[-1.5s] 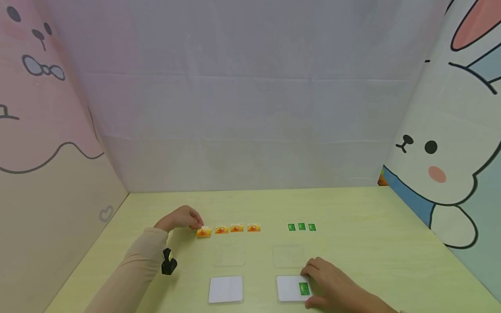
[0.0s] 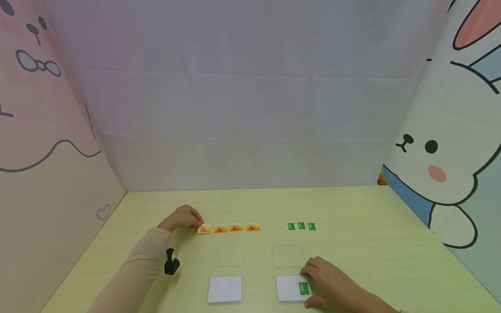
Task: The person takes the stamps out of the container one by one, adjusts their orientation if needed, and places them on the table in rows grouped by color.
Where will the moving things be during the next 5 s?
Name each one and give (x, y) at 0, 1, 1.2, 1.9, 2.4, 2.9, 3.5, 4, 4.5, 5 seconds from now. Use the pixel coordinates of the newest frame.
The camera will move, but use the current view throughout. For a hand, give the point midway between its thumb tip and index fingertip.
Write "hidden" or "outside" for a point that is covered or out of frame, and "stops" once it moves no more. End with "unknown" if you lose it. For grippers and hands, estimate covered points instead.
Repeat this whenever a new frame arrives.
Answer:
left hand: (200, 225) (199, 225) (199, 226) (200, 225) (197, 230) (198, 233) (204, 235) (209, 239) (213, 242) (216, 244)

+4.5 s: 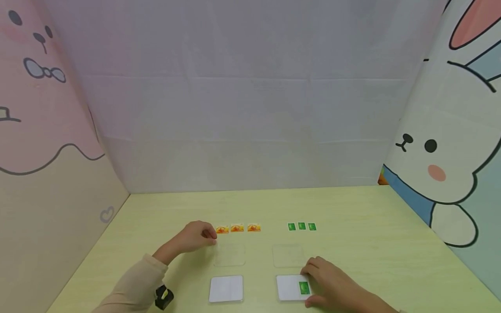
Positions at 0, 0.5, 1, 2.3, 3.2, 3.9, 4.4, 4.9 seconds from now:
left hand: (214, 243) (218, 245) (222, 246) (229, 252) (237, 257) (248, 262) (257, 267) (262, 271)

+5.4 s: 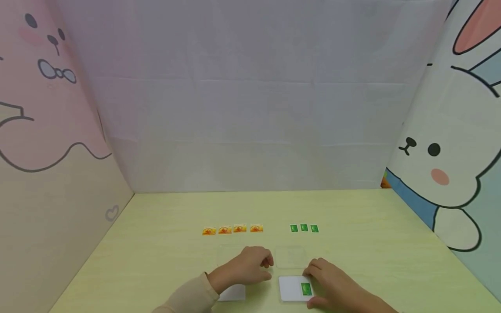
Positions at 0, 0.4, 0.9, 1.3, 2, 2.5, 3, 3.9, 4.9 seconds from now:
left hand: (270, 273) (277, 276) (286, 280) (289, 281) (297, 284) (302, 286) (302, 286) (302, 287) (300, 282)

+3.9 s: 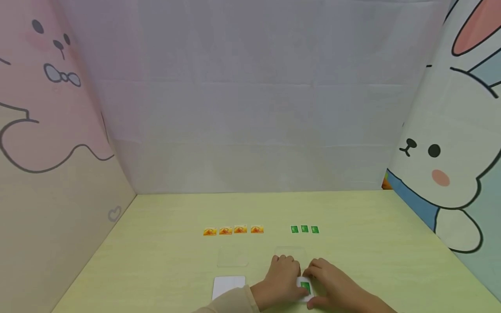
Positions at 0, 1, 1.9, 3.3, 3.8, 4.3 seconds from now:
green stamp: (305, 288) (301, 283) (301, 283) (298, 281) (297, 279) (295, 276)
left hand: (302, 287) (300, 283) (298, 279) (294, 276) (292, 275) (290, 274)

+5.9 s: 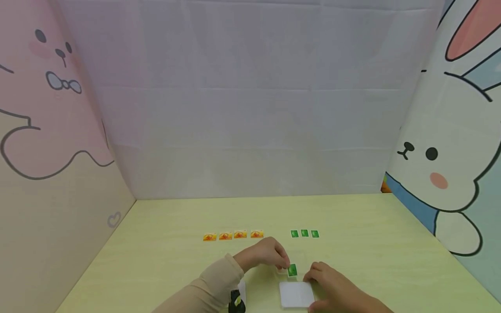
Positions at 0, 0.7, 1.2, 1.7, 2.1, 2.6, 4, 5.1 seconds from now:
green stamp: (292, 270) (289, 266) (286, 259) (284, 256) (283, 254) (282, 250) (278, 243) (280, 237)
left hand: (288, 267) (284, 262) (282, 256) (280, 253) (279, 251) (278, 246) (274, 239) (275, 233)

